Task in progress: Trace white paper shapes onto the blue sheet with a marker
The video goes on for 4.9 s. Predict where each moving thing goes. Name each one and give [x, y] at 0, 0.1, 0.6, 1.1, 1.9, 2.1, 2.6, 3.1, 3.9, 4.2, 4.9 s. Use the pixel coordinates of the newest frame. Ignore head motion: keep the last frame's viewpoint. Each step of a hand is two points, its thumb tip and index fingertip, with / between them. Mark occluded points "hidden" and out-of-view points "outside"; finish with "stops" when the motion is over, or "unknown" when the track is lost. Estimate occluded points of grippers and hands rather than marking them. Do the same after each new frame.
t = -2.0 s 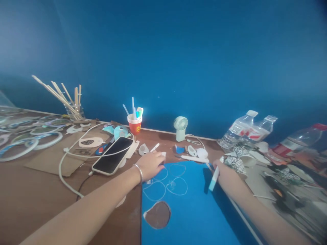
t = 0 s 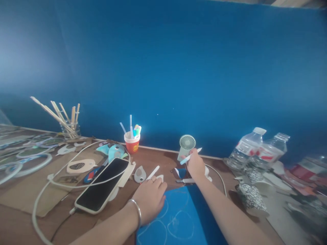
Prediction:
white marker with light blue cap: [191, 157] [191, 157] [191, 156] [195, 157] [212, 173] [215, 206] [205, 240] [207, 241] [209, 238] [208, 241] [210, 232]
right hand: [184, 156]/[189, 154] [184, 156]/[189, 154] [185, 156]/[190, 154] [190, 157]/[194, 156] [203, 163]/[198, 165] [203, 192]/[195, 205] [184, 226]/[190, 238] [184, 225]/[190, 238] [185, 221]/[191, 235] [184, 224]/[190, 237] [187, 217]/[194, 231]

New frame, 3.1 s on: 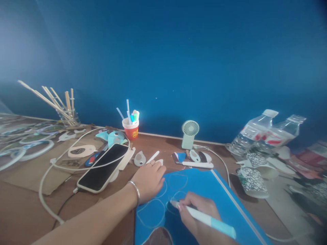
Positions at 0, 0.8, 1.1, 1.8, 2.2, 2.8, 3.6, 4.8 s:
white marker with light blue cap: [202, 218] [204, 215] [203, 218] [206, 210] [206, 209] [214, 205] [212, 200] [232, 200]
left hand: [165, 178]/[164, 174] [164, 178]/[164, 175] [165, 178]/[164, 174] [165, 178]/[164, 174] [165, 178]/[164, 174] [164, 178]/[164, 174] [163, 177]/[164, 173] [183, 141]/[181, 138]
right hand: [180, 204]/[186, 215] [182, 200]/[187, 213] [181, 203]/[186, 214] [184, 197]/[191, 209] [185, 196]/[191, 208] [191, 192]/[197, 202] [191, 188]/[193, 196] [211, 180]/[207, 189]

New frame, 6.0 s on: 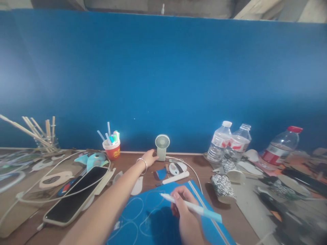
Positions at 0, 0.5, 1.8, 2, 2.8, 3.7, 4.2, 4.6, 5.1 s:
white marker with light blue cap: [191, 206] [192, 207] [189, 204] [189, 204] [180, 206] [179, 222] [185, 198] [187, 199] [186, 200]
left hand: [159, 156]/[157, 154] [144, 202]/[147, 185] [142, 230]/[145, 211] [142, 230]/[146, 211] [134, 220]/[144, 209] stops
right hand: [175, 190]/[174, 200] [175, 191]/[175, 202] [172, 190]/[173, 200] [172, 190]/[173, 200] [160, 202]/[163, 209] [158, 222]/[165, 234] [165, 200]/[169, 205] [170, 205]/[177, 213] [171, 206]/[177, 212]

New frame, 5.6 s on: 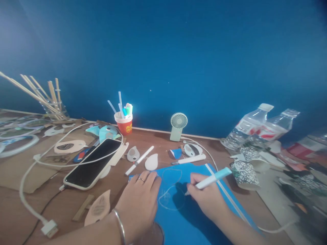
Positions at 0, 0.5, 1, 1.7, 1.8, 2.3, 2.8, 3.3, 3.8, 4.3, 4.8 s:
white marker with light blue cap: [208, 180] [209, 181] [209, 182] [209, 183] [208, 183] [207, 185] [221, 185] [238, 205] outside outside outside
blue sheet with traced outlines: [182, 206] [182, 206] [182, 206] [182, 206] [182, 206] [182, 206] [182, 206] [188, 222] [193, 209] stops
left hand: [154, 193]/[161, 184] [153, 195]/[160, 185] [153, 194]/[162, 183] [154, 193]/[161, 183] [154, 194]/[162, 183] [154, 194]/[162, 183] [155, 195]/[162, 180] [159, 200]/[163, 189] stops
right hand: [190, 186]/[198, 192] [190, 186]/[199, 192] [189, 186]/[198, 192] [189, 189]/[199, 195] [190, 189]/[199, 194] [188, 191]/[198, 197] [193, 175]/[200, 191] [200, 191]/[203, 197] [186, 224]/[194, 241] [188, 220]/[197, 242] [190, 218]/[202, 242]

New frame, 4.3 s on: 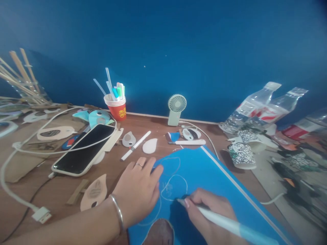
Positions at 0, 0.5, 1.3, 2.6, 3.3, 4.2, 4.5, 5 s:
white marker with light blue cap: [225, 223] [229, 222] [226, 223] [237, 206] [236, 205] [237, 193] [214, 183] [208, 187]
right hand: [186, 199]/[195, 218] [188, 198]/[199, 217] [187, 199]/[196, 217] [200, 188]/[209, 206] [199, 187]/[207, 203] [198, 181]/[204, 188] [188, 172]/[195, 186] [182, 177]/[191, 190]

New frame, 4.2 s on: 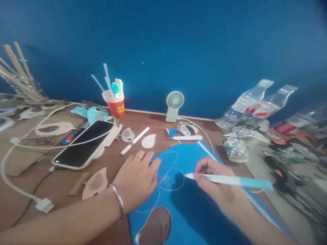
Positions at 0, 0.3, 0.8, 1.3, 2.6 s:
white marker with light blue cap: [228, 180] [208, 173] [202, 177] [203, 175] [206, 173]
right hand: [194, 171]/[199, 177] [184, 164]/[190, 176] [179, 169]/[187, 180] [180, 167]/[188, 179] [183, 164]/[192, 176]

